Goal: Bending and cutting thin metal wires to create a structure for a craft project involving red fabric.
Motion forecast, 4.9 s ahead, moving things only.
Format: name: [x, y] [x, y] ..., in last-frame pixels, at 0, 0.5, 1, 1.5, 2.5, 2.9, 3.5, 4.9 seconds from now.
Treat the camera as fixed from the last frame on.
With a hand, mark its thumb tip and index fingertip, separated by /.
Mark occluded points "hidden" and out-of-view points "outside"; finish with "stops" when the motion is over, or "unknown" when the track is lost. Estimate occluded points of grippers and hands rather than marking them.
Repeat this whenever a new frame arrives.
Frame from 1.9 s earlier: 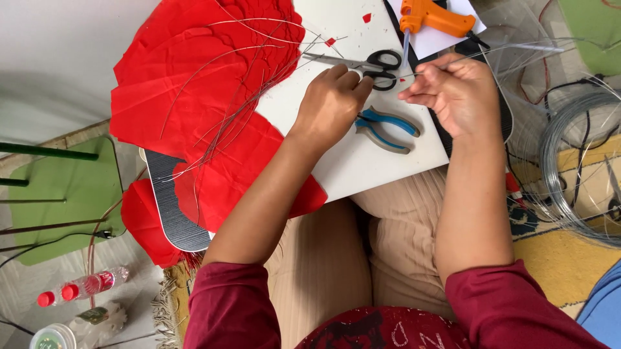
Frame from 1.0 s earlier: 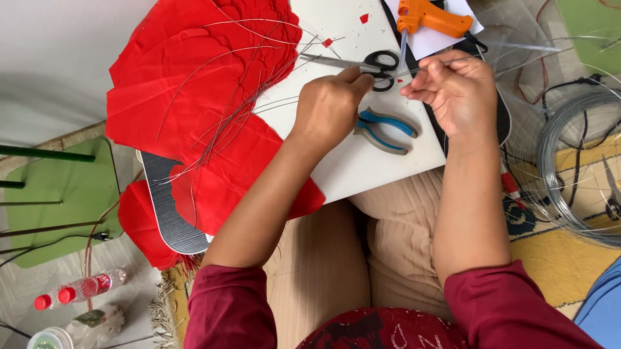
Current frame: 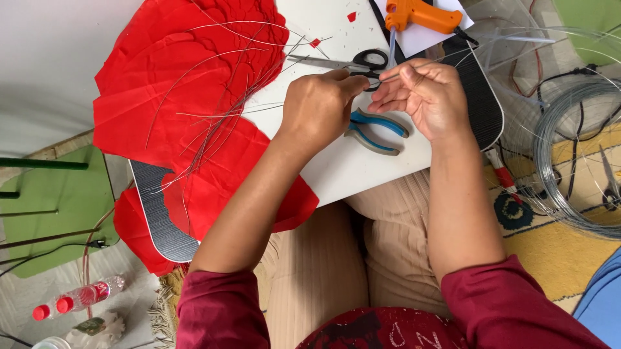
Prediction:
blue-handled needle-nose pliers: [367, 127] [367, 127] [367, 127] [367, 127] [421, 142] [428, 118] [425, 120] [409, 105]
single red fabric petal: [236, 176] [236, 176] [236, 176] [240, 160] [244, 163] stops
length of thin metal wire: [373, 84] [382, 73] [377, 63] [379, 81] [364, 76] [372, 78] [374, 80] [364, 89]
left hand: [333, 95]/[354, 95] [366, 79]/[380, 88] [364, 66]/[381, 77] [362, 82]/[376, 92] [347, 83]/[365, 88] [344, 91]/[387, 66] [346, 93]/[384, 74] [350, 94]/[373, 94]
right hand: [401, 68]/[381, 78] [406, 61]/[384, 76] [348, 118]/[355, 133] [298, 175]/[294, 167] [440, 156]/[425, 145] [441, 133]/[430, 137] [444, 132]/[435, 144] [432, 115]/[426, 116]

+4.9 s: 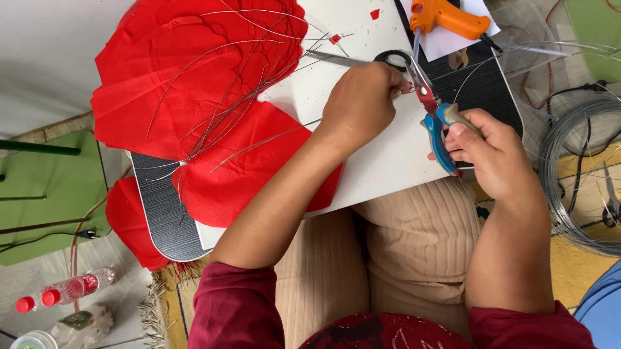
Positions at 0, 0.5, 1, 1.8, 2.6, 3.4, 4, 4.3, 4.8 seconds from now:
left hand: [373, 99]/[397, 101] [377, 100]/[397, 103] [376, 98]/[400, 100] [373, 105]/[405, 100] [383, 89]/[412, 89] [403, 93]/[412, 89] [397, 91]/[391, 104] [412, 88]/[399, 103] [404, 97]/[402, 104]
right hand: [456, 127]/[448, 127] [459, 125]/[465, 146] [452, 125]/[442, 132] [442, 128]/[430, 142] [454, 125]/[464, 144] [442, 131]/[436, 128] [443, 134]/[432, 117] stops

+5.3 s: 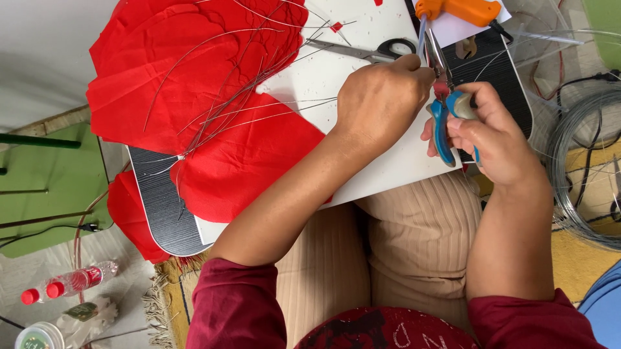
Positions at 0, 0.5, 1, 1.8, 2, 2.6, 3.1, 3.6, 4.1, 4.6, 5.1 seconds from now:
blue-handled needle-nose pliers: [444, 97] [439, 93] [436, 88] [385, 117] [362, 118] stops
length of thin metal wire: [400, 84] [400, 83] [373, 80] [257, 40] [254, 31] hidden hidden hidden hidden hidden hidden
bunch of thin metal wires: [238, 92] [238, 92] [238, 92] [238, 92] [238, 92] [238, 92] [260, 71] [260, 44] [260, 22] [194, 30] [161, 34]
left hand: [404, 86]/[402, 96] [413, 80]/[405, 90] [406, 75]/[395, 86] outside/[297, 5] [306, 2]/[310, 5] [271, 88]/outside [248, 63]/[237, 31] [259, 50]/[254, 33] [260, 18]/outside outside outside
right hand: [452, 120]/[448, 99] [436, 115]/[435, 103] [422, 105]/[436, 85] [385, 137]/[402, 98] [374, 57]/[387, 22] [288, 59]/outside [273, 74]/outside [277, 42]/[287, 39] [309, 6]/[293, 17] outside [258, 96]/[264, 100]

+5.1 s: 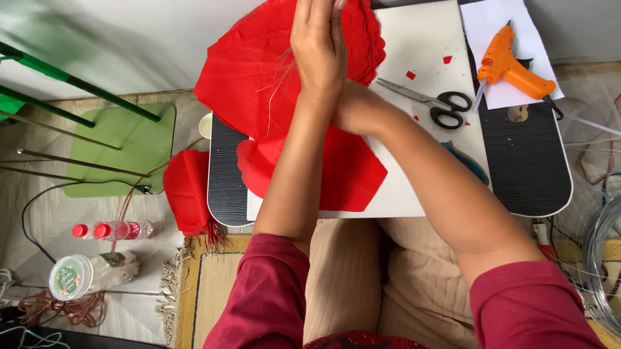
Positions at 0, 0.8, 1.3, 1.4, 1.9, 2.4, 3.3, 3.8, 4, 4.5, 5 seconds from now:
bunch of thin metal wires: [306, 41] [270, 56] [302, 60] [302, 61] [291, 61] [233, 73] [317, 62] [314, 62] [316, 62] [269, 53] [263, 55]
left hand: [336, 0]/outside [263, 24]/[263, 4] [303, 33]/[317, 22] [307, 35]/[321, 24] [310, 38]/[322, 40] [215, 21]/[215, 13] [335, 42]/[342, 33] [335, 43]/[337, 36] [337, 46]/[337, 37] [268, 22]/[269, 16] [251, 25]/[251, 16]
right hand: [334, 108]/[339, 111] [403, 28]/[394, 25] [331, 73]/[333, 84] [333, 69]/[335, 77] [370, 42]/[370, 53] [413, 23]/[409, 29] [336, 60]/[336, 65] [343, 61]/[345, 65] [348, 61]/[346, 63] [382, 38]/[371, 38] [391, 17]/[382, 28]

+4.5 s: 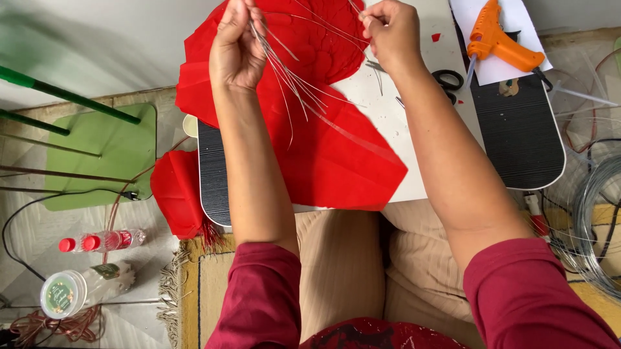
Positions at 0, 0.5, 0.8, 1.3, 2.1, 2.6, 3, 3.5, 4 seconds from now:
bunch of thin metal wires: [258, 39] [252, 41] [253, 34] [303, 39] [319, 39] [241, 15] [226, 89] [268, 35] [300, 35]
left hand: [248, 7]/[249, 1] [229, 12]/[229, 2] [238, 6]/outside [306, 18]/[307, 5] [320, 15]/[314, 15] [224, 2]/outside [181, 66]/[183, 57] [246, 9]/[251, 12] [295, 8]/[292, 14]
right hand: [368, 18]/[358, 19] outside/[371, 6] [330, 35]/[322, 38] [326, 32]/[321, 39] [327, 38]/[335, 42] outside/[502, 8] unknown

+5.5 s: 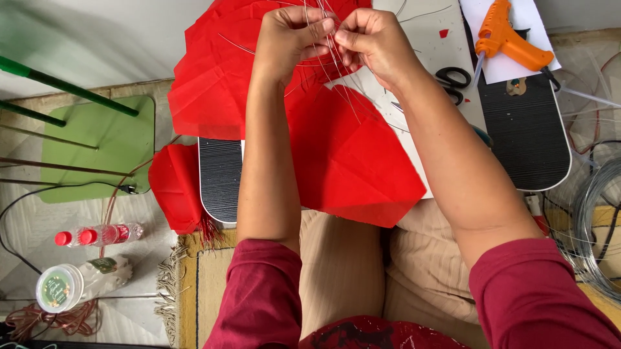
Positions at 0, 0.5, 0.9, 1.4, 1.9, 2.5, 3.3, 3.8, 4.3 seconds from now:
bunch of thin metal wires: [325, 31] [312, 34] [301, 28] [299, 19] [323, 13] [343, 17] [348, 23] [318, 14] [278, 58]
left hand: [333, 21]/[332, 20] [319, 22]/[318, 21] [298, 12]/[299, 13] [285, 3]/[288, 3] outside [330, 1]/[332, 1] [342, 16]/[342, 6] outside outside/[225, 31]
right hand: [334, 34]/[340, 40] outside/[405, 3] outside/[386, 7] [390, 1]/[396, 17] outside/[364, 11] [346, 26]/[349, 28] [350, 17]/[352, 27] [584, 5]/outside [352, 13]/[337, 9]

